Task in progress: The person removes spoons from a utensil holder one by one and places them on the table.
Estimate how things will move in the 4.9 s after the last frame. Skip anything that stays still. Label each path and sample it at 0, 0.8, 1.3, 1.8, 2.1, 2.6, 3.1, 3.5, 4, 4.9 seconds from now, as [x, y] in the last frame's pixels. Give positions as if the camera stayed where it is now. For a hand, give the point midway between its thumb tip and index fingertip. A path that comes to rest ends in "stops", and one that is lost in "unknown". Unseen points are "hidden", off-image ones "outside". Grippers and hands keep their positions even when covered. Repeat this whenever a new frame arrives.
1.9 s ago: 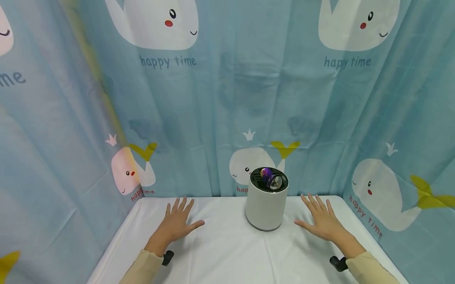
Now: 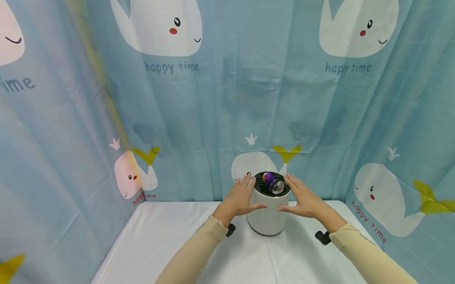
white cylindrical utensil holder: [268, 206] [268, 206] [269, 206] [261, 206] [256, 205] [246, 205] [238, 205] stops
silver spoon with black handle: [277, 189] [277, 189] [276, 189] [268, 189] [262, 188] [250, 187] [240, 187] stops
left hand: [257, 192] [260, 190] [259, 189] [253, 189] [247, 189] [236, 189] [226, 189] stops
right hand: [279, 194] [277, 194] [276, 194] [269, 193] unknown

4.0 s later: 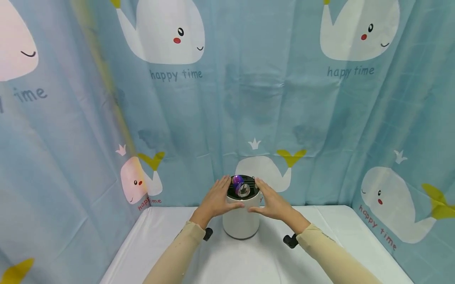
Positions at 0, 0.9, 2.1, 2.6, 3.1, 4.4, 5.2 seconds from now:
silver spoon with black handle: [244, 192] [243, 191] [243, 186] [250, 178] [256, 180] [274, 220] [273, 229]
right hand: [248, 196] [243, 196] [245, 185] [256, 173] [266, 169] [273, 204] [268, 208]

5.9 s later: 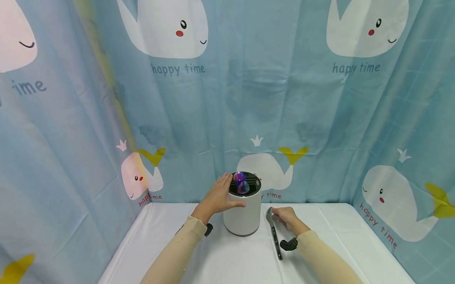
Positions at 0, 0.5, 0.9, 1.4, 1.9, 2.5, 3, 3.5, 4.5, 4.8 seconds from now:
right hand: [270, 214] [270, 216] [272, 218] [273, 204] [262, 193] [249, 190] [245, 191] [244, 193] [247, 187] [249, 184]

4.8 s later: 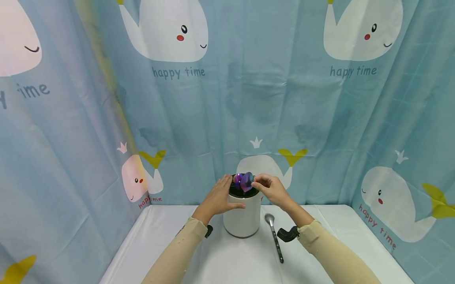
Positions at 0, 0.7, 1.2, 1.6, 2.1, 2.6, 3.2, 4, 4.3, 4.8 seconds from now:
iridescent purple spoon with ornate handle: [246, 185] [249, 181] [254, 178] [258, 175] [263, 176] [267, 187] [274, 205] [283, 220] [283, 223] [284, 227]
right hand: [249, 186] [254, 177] [260, 171] [266, 168] [272, 170] [273, 179] [277, 194] [282, 206] [285, 209] [284, 212]

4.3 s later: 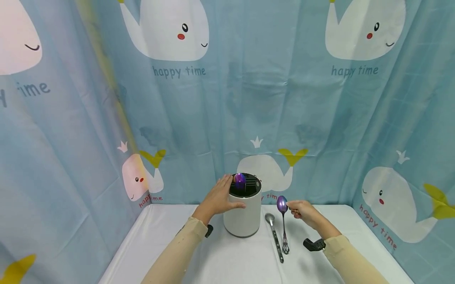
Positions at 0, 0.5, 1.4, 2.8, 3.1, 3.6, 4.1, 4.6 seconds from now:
iridescent purple spoon with ornate handle: [284, 223] [284, 227] [283, 233] stops
right hand: [285, 208] [285, 212] [279, 218] [277, 201] [270, 189] [254, 185] [244, 187] [242, 188]

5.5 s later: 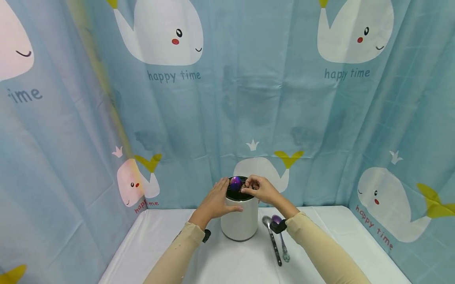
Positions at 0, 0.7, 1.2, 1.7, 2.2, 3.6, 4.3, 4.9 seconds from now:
small spoon with pink handle: [243, 187] [243, 188] [243, 188] [243, 187] [243, 186] [260, 177] [272, 190] [285, 210]
right hand: [240, 191] [242, 190] [242, 187] [244, 186] [245, 184] [268, 164] [274, 173] [281, 194]

